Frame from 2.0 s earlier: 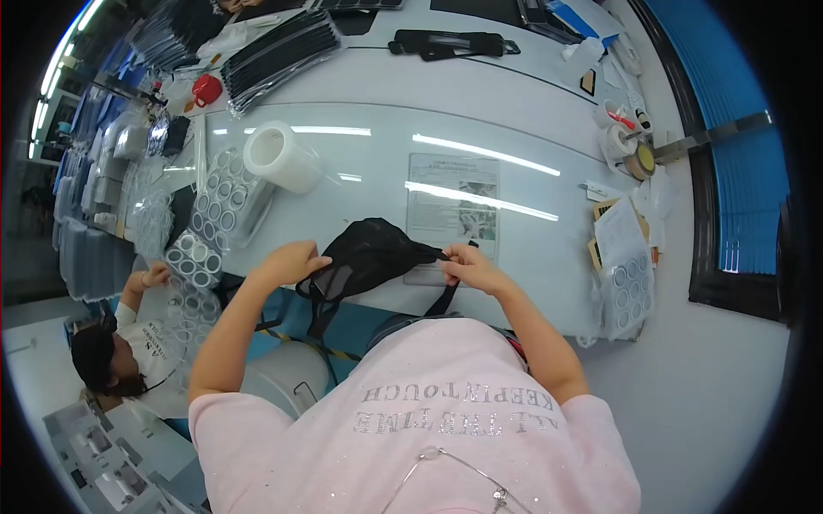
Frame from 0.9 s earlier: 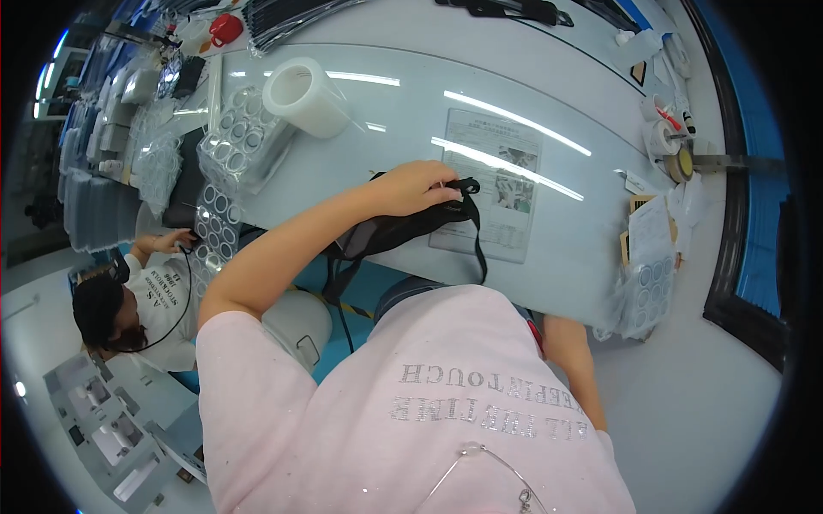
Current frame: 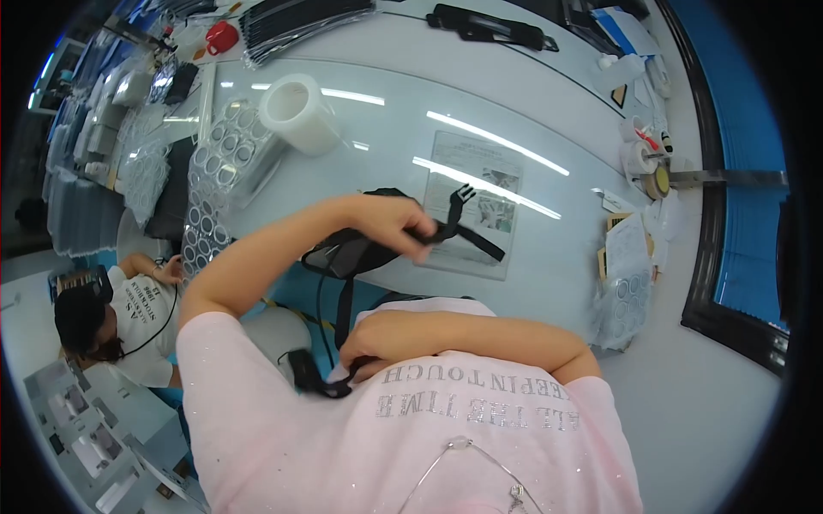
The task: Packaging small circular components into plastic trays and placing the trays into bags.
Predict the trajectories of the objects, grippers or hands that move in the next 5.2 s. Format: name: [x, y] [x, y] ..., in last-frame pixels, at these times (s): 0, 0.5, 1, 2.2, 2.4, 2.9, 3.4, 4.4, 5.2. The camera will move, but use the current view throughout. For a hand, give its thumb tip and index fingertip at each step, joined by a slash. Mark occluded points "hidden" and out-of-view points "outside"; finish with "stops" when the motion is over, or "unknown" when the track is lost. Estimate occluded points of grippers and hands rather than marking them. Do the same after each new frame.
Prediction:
black waist bag: [360, 247] [382, 230] [368, 246] [384, 253] [373, 256] [365, 270] [324, 311] [394, 174] [512, 305]
left hand: [419, 260]/[412, 252] [296, 335]/[317, 330] [303, 341]/[296, 336] [403, 233]/[400, 230] [395, 212]/[388, 202] [366, 230]/[370, 243] [308, 293]/[321, 304] [432, 184]/[407, 216] [509, 296]/[500, 313]
right hand: [362, 380]/[362, 368] [353, 344]/[347, 337] [491, 407]/[502, 398] [480, 426]/[482, 413] [482, 426]/[482, 413] [491, 419]/[487, 405] [506, 419]/[497, 404] unknown

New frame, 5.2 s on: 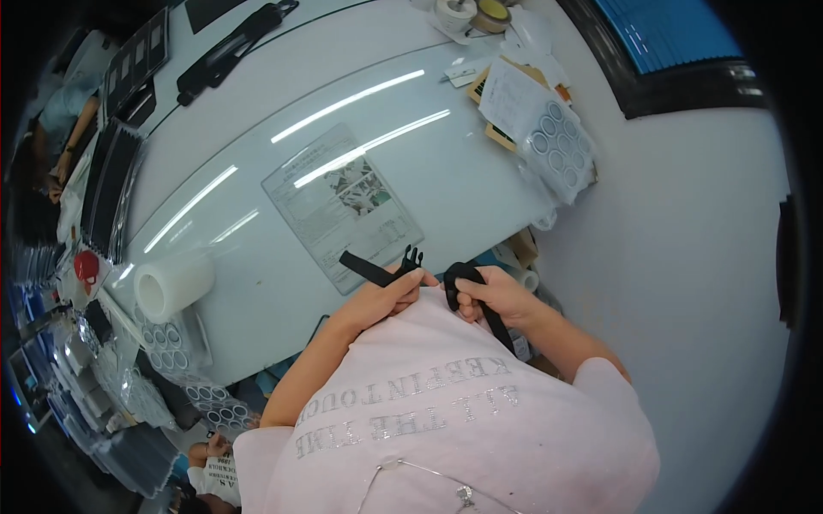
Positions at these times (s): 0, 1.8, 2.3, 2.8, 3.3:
black waist bag: [431, 272] [434, 297] [431, 309] [428, 307] [408, 313]
left hand: [418, 272]/[426, 288] [434, 281]/[402, 311] [443, 294]/[399, 310] [393, 315]/[388, 309] [358, 369]/[349, 370]
right hand: [457, 283]/[454, 292] [450, 305]/[440, 309] [446, 317]/[438, 321] [457, 325]/[473, 316] [456, 312]/[455, 290]

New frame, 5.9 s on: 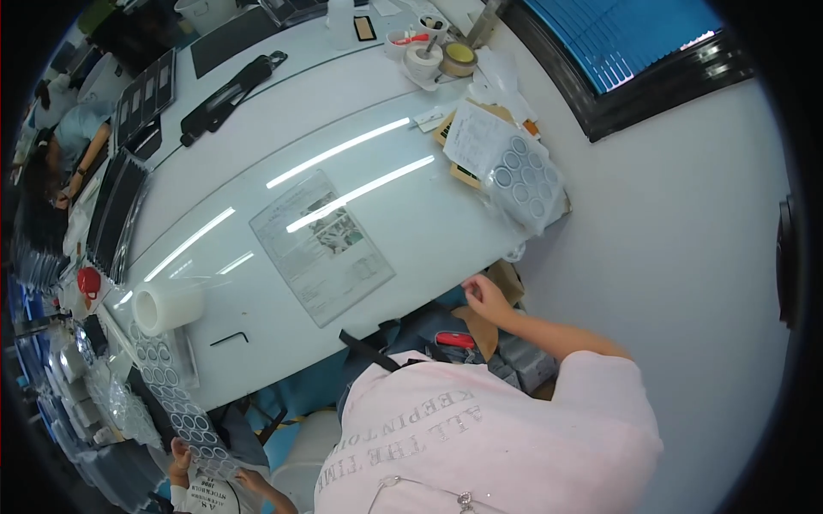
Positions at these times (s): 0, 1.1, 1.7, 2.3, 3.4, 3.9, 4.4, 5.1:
stack of clear trays with rings: [523, 180] [523, 180] [517, 177] [550, 171] [321, 249] [320, 249] [321, 254] [317, 260]
clear plastic wrap: [522, 206] [522, 206] [511, 204] [540, 196] [335, 280] stops
small white craft knife: [424, 118] [424, 118] [424, 118] [424, 118] [424, 118] [424, 118] [419, 124] [379, 204]
left hand: [233, 473]/[242, 478] [313, 369]/[303, 368] [498, 199]/[483, 190] [511, 208]/[502, 203] [321, 309]/[315, 310] [336, 314]/[335, 308] [314, 301]/[309, 298] [331, 195]/[322, 195]
right hand: [470, 296]/[467, 287] [544, 202]/[550, 202] [530, 199]/[535, 207] [569, 207]/[571, 198] [329, 215]/[313, 190] [355, 285]/[331, 276] [434, 124]/[429, 121] [383, 202]/[384, 204]

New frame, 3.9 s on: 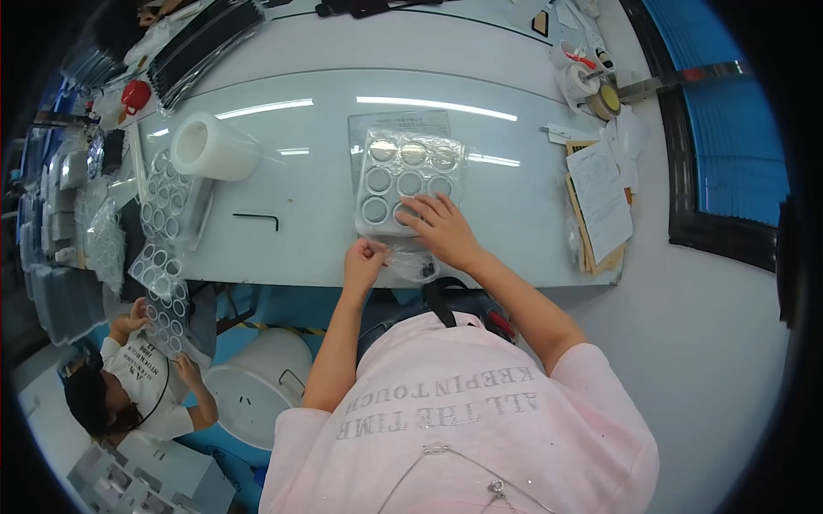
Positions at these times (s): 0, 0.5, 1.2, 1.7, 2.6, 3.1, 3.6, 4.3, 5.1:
clear plastic wrap: [406, 221] [410, 223] [410, 222] [413, 222] [419, 219] [427, 222] [422, 222] [419, 225] [410, 230]
small white craft knife: [553, 131] [548, 136] [481, 179] [453, 160] [466, 145] [467, 146] [465, 153] [458, 152] [423, 143]
left hand: [382, 252]/[383, 246] [377, 228]/[372, 222] [448, 143]/[439, 138] [428, 108]/[419, 109] [411, 133]/[408, 124] [449, 154]/[452, 140] [437, 155]/[439, 141] [446, 159]/[446, 145] [465, 191]/[467, 174]
right hand: [422, 236]/[408, 214] [559, 143]/[557, 139] [487, 179]/[485, 182] [445, 159]/[451, 163] [458, 144]/[457, 149] [460, 148]/[453, 152] [468, 157]/[463, 159] [457, 157]/[460, 162] [420, 154]/[431, 149]

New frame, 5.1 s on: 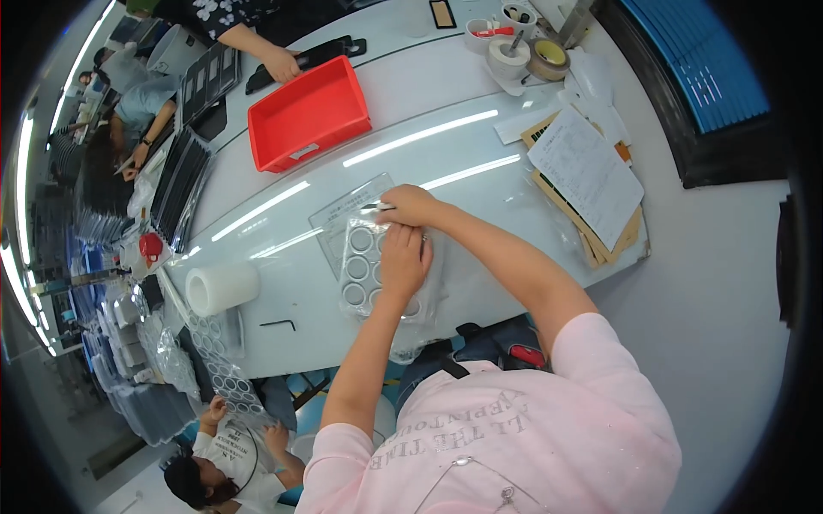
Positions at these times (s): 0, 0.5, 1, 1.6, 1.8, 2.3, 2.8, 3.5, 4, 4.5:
stack of clear trays with rings: [383, 266] [396, 261] [418, 273] [412, 290] [419, 295] [415, 297] [416, 316] [391, 325] [384, 321] [319, 265]
clear plastic wrap: [396, 296] [402, 280] [417, 267] [424, 281] [437, 287] [435, 293] [449, 299] [417, 305] [421, 298] [405, 247]
small white craft knife: [381, 208] [431, 181] [405, 193] [417, 201] [425, 209] [448, 215] [467, 220] [440, 256] [459, 256] [475, 257]
left hand: [430, 242]/[424, 226] [445, 257]/[442, 240] [404, 219]/[382, 227] [410, 253]/[400, 245] [418, 273]/[402, 261] [418, 263]/[401, 238] [384, 299]/[372, 274] [374, 332]/[359, 301] [373, 345]/[363, 301] [284, 249]/[277, 256]
right hand: [380, 222]/[392, 209] [425, 195]/[434, 192] [402, 205]/[406, 198] [410, 218]/[410, 218] [418, 227]/[418, 228] [419, 221]/[408, 230] [446, 225]/[449, 235] [417, 270]/[447, 276] [433, 269]/[443, 280] [465, 266]/[478, 277]

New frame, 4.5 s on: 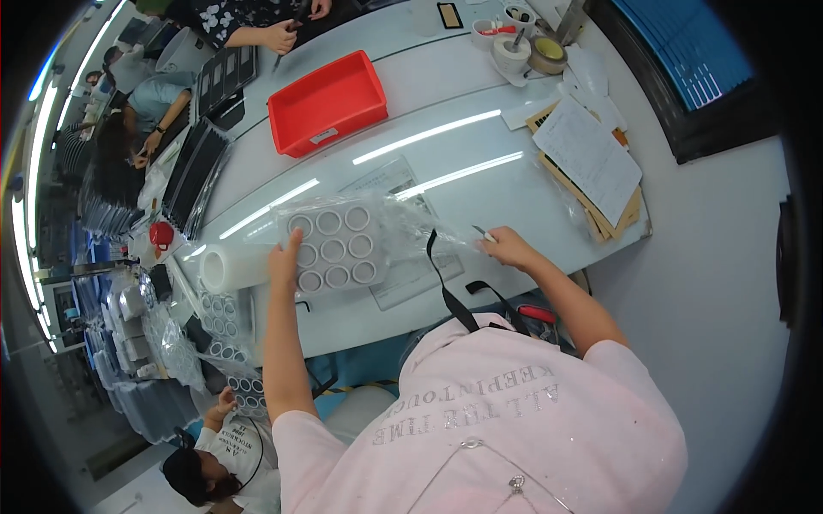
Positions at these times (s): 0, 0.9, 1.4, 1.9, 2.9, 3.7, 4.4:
stack of clear trays with rings: [332, 249] [375, 258] [369, 257] [369, 257] [369, 257] [362, 272] [363, 278]
clear plastic wrap: [418, 226] [483, 169] [427, 303] [343, 417] hidden hidden hidden
small white craft knife: [485, 234] [562, 202] hidden hidden [441, 218] [425, 261] [395, 232]
left hand: [298, 232]/[290, 242] [344, 259]/[330, 274] [422, 292]/[407, 259] [365, 427]/[358, 425] [387, 293]/[382, 292] [382, 238]/[375, 247] [367, 262]/[367, 273]
right hand: [477, 243]/[489, 254] [535, 211]/[556, 217] [442, 323]/[454, 308] [372, 307]/[383, 305] [429, 229]/[438, 230] [408, 275]/[414, 273] [379, 248]/[377, 232]

